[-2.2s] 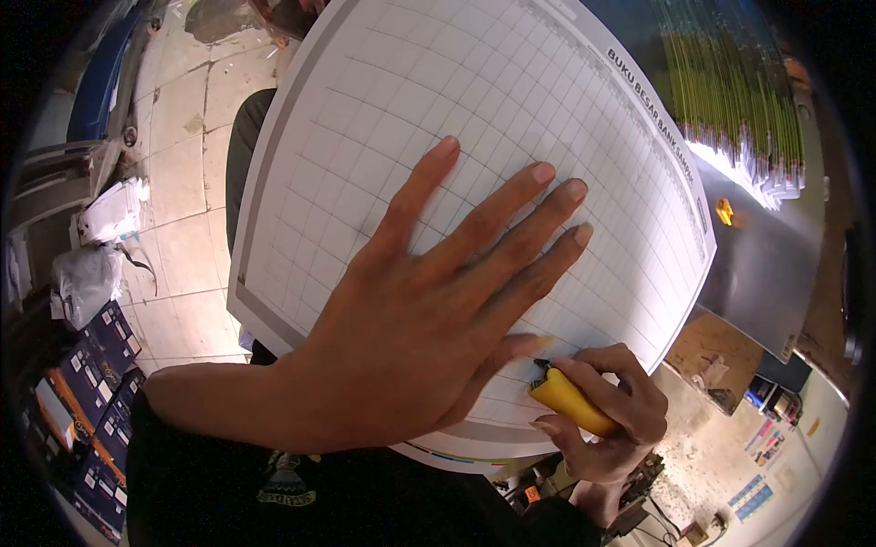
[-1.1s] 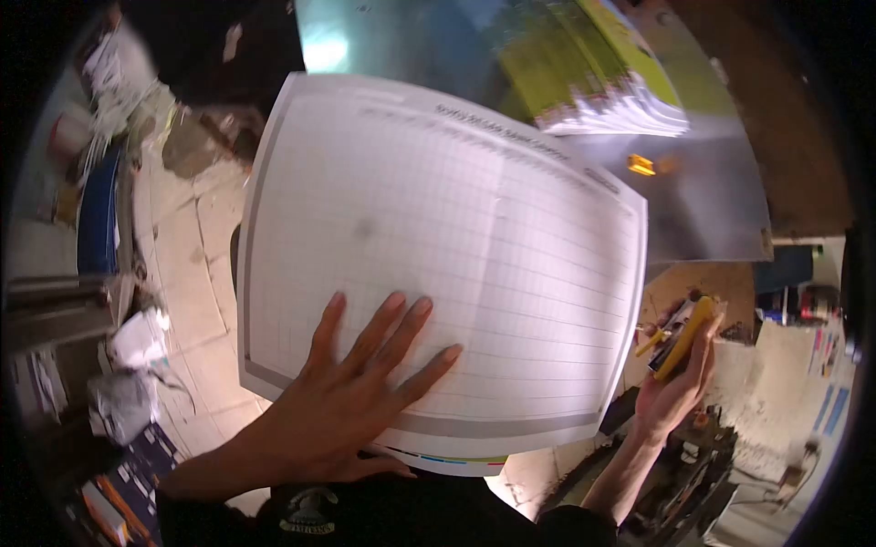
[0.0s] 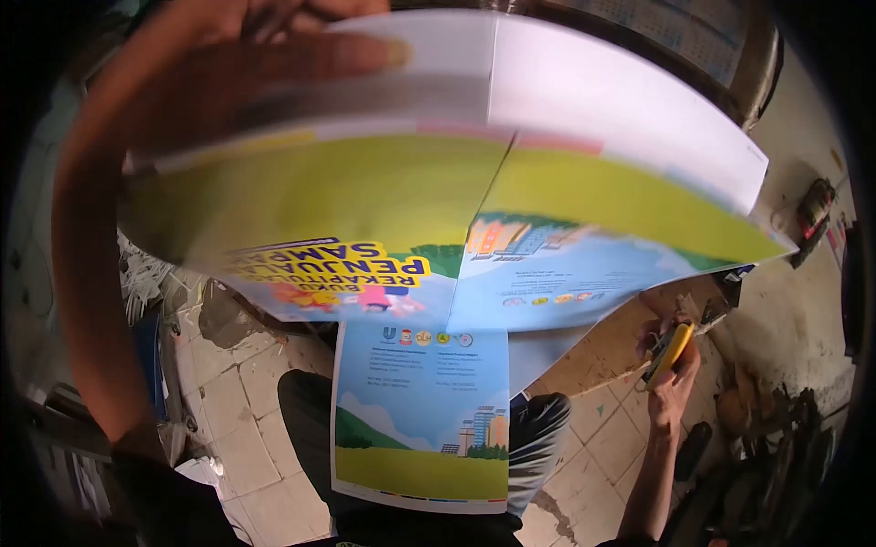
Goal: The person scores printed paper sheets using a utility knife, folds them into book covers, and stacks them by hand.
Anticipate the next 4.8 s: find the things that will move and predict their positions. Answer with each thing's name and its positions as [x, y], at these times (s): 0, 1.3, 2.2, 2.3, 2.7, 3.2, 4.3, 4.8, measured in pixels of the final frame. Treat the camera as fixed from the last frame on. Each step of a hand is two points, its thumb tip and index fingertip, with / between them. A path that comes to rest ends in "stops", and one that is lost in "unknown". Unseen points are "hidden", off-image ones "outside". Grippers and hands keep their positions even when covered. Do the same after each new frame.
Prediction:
yellow utility knife: [671, 351] [520, 347] [476, 342] [476, 342] [474, 344] [478, 330] [497, 289] [496, 287]
booklet with green and blue cover: [465, 205] [415, 380] [387, 371] [388, 370] [402, 370] [429, 375] [439, 377] [439, 378]
left hand: [348, 94]/[349, 58] [447, 369]/[448, 312] [445, 368]/[441, 311] [446, 369]/[441, 312] [450, 371]/[446, 310] [452, 377]/[430, 286] [442, 331]/[449, 288] [287, 367]/[279, 368]
right hand: [666, 368]/[659, 326] [516, 358]/[507, 327] [481, 354]/[459, 329] [481, 355]/[459, 329] [483, 355]/[460, 328] [465, 345]/[463, 326] [481, 287]/[478, 282] [478, 286]/[477, 282]

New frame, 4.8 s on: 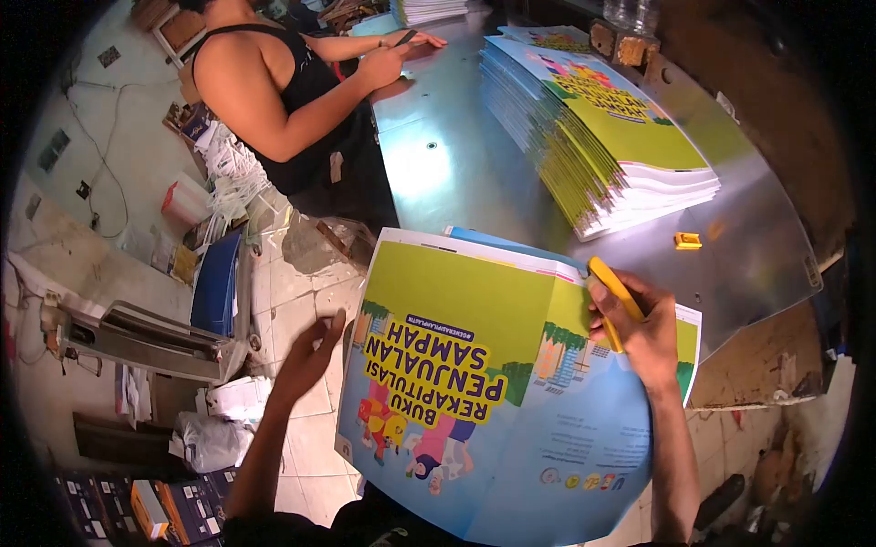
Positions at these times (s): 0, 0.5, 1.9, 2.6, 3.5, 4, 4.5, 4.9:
yellow utility knife: [615, 293] [632, 343] [575, 470] [629, 365] [606, 339] stops
booklet with green and blue cover: [517, 386] [507, 373] [412, 373] [460, 365] [539, 379] [517, 366] [500, 364] [514, 369]
left hand: [348, 326]/[342, 321] [369, 342]/[339, 296] [500, 463]/[525, 395] [485, 447]/[536, 410] [509, 440]/[540, 420] [526, 441]/[577, 416] [500, 433]/[520, 413] [442, 408]/[457, 372]
right hand: [594, 287]/[592, 277] [604, 357]/[617, 314] [551, 474]/[539, 437] [594, 375]/[602, 342] [585, 341]/[585, 319] [576, 344]/[578, 325] stops

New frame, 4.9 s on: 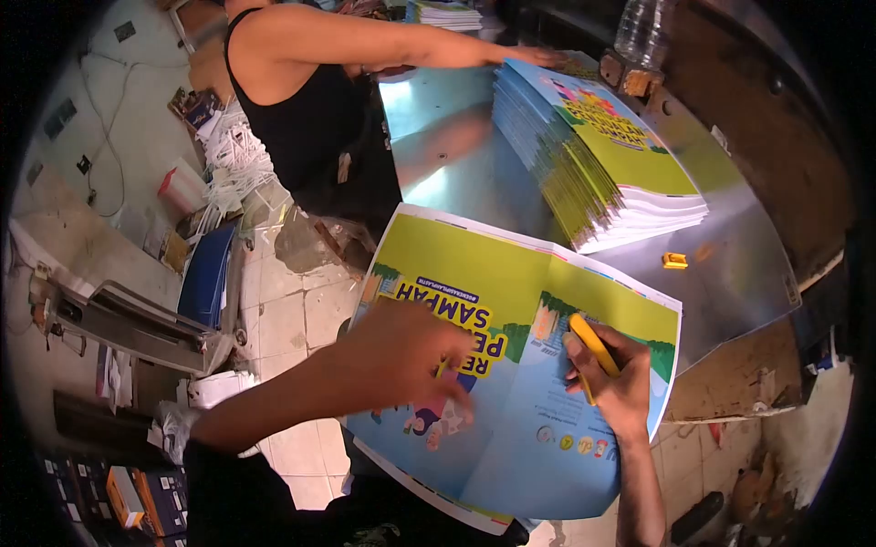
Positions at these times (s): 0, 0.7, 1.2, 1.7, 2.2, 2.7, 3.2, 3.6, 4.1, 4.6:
yellow utility knife: [593, 346] [689, 298] [697, 319] stops
booklet with green and blue cover: [513, 366] [513, 360] [520, 274] [636, 220] [629, 119] [622, 137] stops
bundle of green and blue booklets: hidden hidden [420, 501] [420, 501] [420, 501] [490, 384] [493, 375] [508, 377] [487, 371] [492, 374]
left hand: [445, 400]/[460, 366] [367, 288]/[369, 257] [339, 215]/[341, 147] [362, 269]/[461, 73] [469, 45]/outside [521, 332]/[546, 268] [512, 301]/[523, 247] [518, 301]/[518, 242] [397, 338]/[402, 342] [414, 344]/[417, 338]
right hand: [569, 343]/[572, 328] [681, 280]/[703, 256] [668, 238]/[636, 165] unknown

